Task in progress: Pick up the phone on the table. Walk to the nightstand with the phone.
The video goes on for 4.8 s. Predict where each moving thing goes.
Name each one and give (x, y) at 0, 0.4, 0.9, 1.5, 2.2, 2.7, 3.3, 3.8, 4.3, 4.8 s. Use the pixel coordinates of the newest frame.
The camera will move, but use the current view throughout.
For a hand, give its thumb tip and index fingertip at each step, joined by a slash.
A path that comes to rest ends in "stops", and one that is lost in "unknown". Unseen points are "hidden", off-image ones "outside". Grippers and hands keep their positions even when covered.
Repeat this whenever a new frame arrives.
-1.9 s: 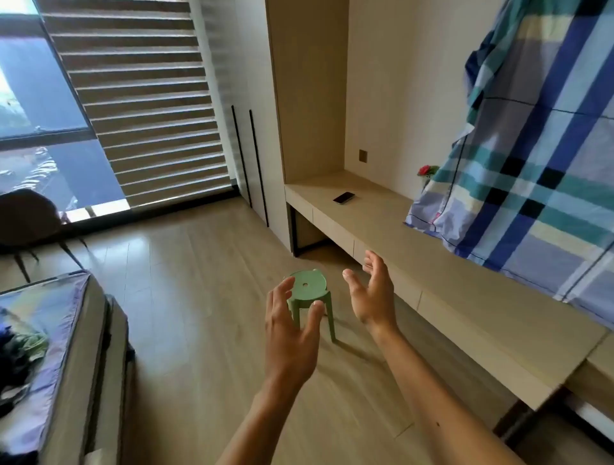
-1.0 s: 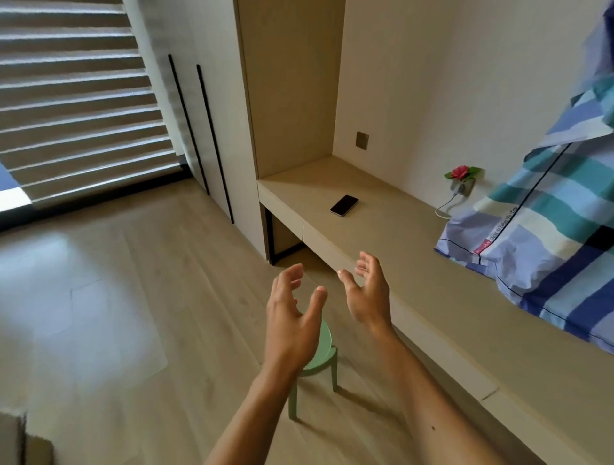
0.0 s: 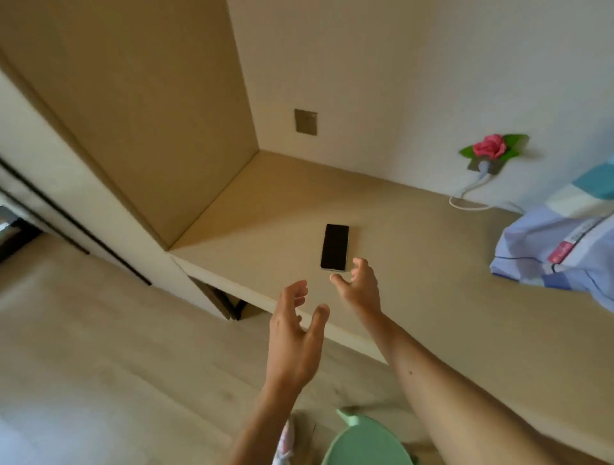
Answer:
black smartphone: (335, 247) (335, 247) (335, 246) (356, 263) outside hidden hidden hidden hidden hidden
left hand: (324, 304)/(308, 281) (279, 246)/(274, 233) (264, 253)/(261, 242) (298, 267)/(296, 249) outside unknown
right hand: (330, 273)/(355, 259) (314, 243)/(348, 239) (321, 249)/(347, 252) (351, 260)/(353, 259) outside unknown

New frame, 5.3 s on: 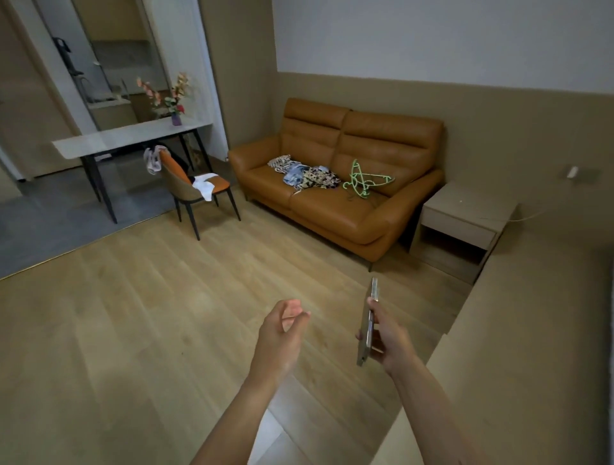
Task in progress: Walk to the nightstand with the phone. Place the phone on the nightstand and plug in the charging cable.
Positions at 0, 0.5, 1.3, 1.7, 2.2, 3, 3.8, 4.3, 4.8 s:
black smartphone: (367, 321) (393, 229) (453, 166) (464, 156) (462, 163) (454, 196) stops
white charging cable: (513, 221) (513, 221) (513, 221) (513, 221) (513, 221) (513, 221) (491, 230) (492, 235) (488, 228)
left hand: (307, 311)/(306, 304) (356, 200)/(357, 198) (439, 144)/(439, 143) (458, 142)/(457, 146) (469, 156)/(464, 164) (460, 198)/(450, 195) (453, 192)/(443, 195) (450, 195)/(443, 198) (461, 199)/(450, 197)
right hand: (364, 301)/(363, 319) (393, 214)/(390, 230) (455, 155)/(452, 167) (467, 148)/(464, 158) (467, 162)/(461, 168) (459, 199)/(458, 200) (460, 202)/(462, 204) (464, 204)/(463, 206) (459, 201)/(455, 201)

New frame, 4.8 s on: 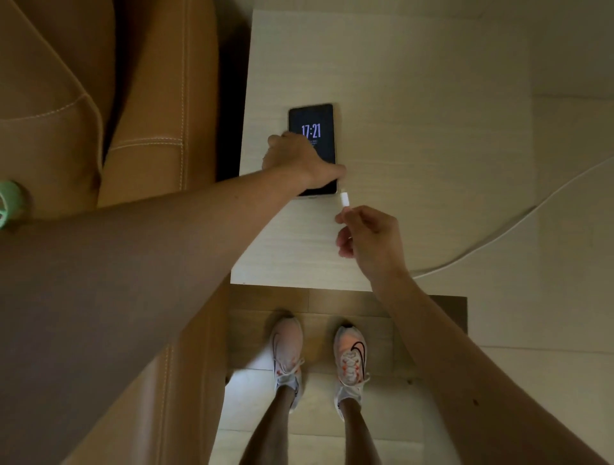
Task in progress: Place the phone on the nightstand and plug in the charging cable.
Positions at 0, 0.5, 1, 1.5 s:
left hand: (345, 173)/(294, 144) (358, 159)/(328, 155) (359, 158)/(326, 155) (355, 160)/(318, 153)
right hand: (347, 212)/(334, 224) (337, 199)/(331, 220) (335, 200)/(333, 224) (332, 198)/(329, 219)

